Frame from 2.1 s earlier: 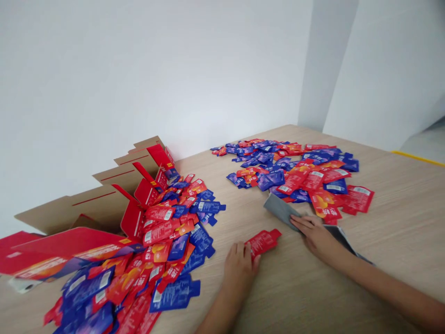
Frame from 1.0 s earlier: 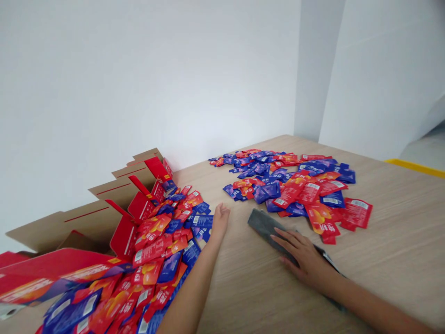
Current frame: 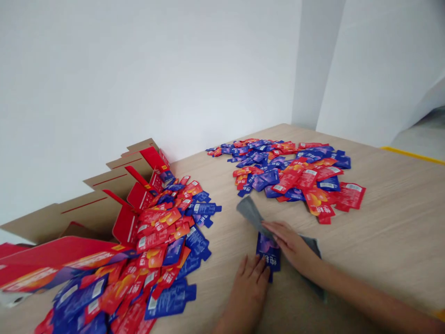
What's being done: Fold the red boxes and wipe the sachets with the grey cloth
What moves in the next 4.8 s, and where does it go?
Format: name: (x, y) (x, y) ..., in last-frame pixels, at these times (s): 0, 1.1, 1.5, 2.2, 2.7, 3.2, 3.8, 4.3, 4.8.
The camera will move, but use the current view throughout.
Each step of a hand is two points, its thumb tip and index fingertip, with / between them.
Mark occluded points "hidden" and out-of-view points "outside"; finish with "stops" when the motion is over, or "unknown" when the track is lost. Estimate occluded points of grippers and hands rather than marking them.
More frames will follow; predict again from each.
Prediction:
grey cloth: (271, 232) (263, 237) (279, 229) (280, 225) (281, 215) (274, 224) (256, 252) (273, 228) (266, 219)
blue sachet: (268, 251) (250, 252) (209, 215) (152, 221) (152, 221) (152, 221) (152, 221) hidden hidden
blue sachet: (245, 189) (245, 189) (245, 189) (244, 188) (244, 232) (243, 238) (247, 244) (150, 220) (151, 225)
left hand: (267, 283)/(271, 270) (245, 264)/(242, 268) (190, 227)/(187, 229) (250, 196)/(248, 188) (239, 255)/(239, 240) (239, 262)/(238, 249) (243, 251)/(244, 259) (201, 223)/(204, 220) (238, 194)/(244, 185)
right hand: (278, 238)/(261, 227) (272, 241)/(252, 233) (288, 239)/(271, 228) (282, 234)/(263, 225) (274, 206)/(258, 200) (269, 224)/(254, 214) (251, 265)/(232, 254) (276, 232)/(258, 223) (274, 230)/(256, 223)

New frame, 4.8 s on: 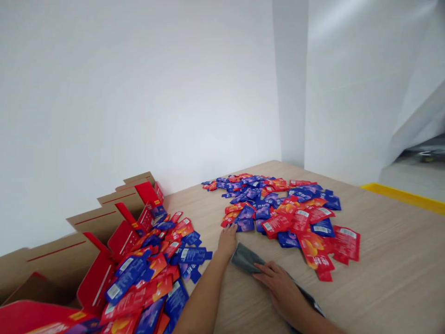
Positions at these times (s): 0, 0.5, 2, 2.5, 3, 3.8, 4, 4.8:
grey cloth: (263, 272) (275, 292) (271, 286) (269, 285) (302, 296) (264, 274) (264, 271) (257, 296)
blue sachet: (243, 225) (238, 286) (156, 310) hidden hidden hidden hidden hidden
blue sachet: hidden (225, 242) (225, 242) (234, 227) (242, 277) (250, 308) (248, 293) (158, 276)
left hand: (233, 236)/(239, 225) outside/(243, 310) (165, 322)/(172, 322) (243, 236)/(241, 225) outside/(254, 314) outside (254, 332)/(248, 296) (152, 302)/(172, 287)
right hand: (273, 288)/(253, 277) (268, 283)/(251, 275) (265, 284)/(251, 275) (262, 288)/(245, 277) (296, 289)/(281, 270) (260, 276)/(243, 267) (263, 268)/(247, 260) (266, 306)/(242, 302)

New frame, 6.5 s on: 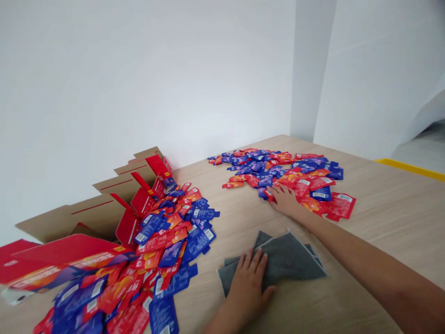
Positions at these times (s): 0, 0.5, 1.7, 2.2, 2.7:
grey cloth: (277, 261) (268, 261) (259, 275) (261, 231) (275, 285)
red sachet: (277, 191) (281, 191) (262, 216) stops
left hand: (274, 288)/(268, 254) (248, 262)/(250, 255) (244, 250)/(248, 254) (198, 213)/(200, 215) (226, 318)/(226, 303)
right hand: (272, 199)/(268, 187) (281, 196)/(273, 187) (263, 253)/(250, 238) (269, 169)/(266, 171) (321, 263)/(322, 279)

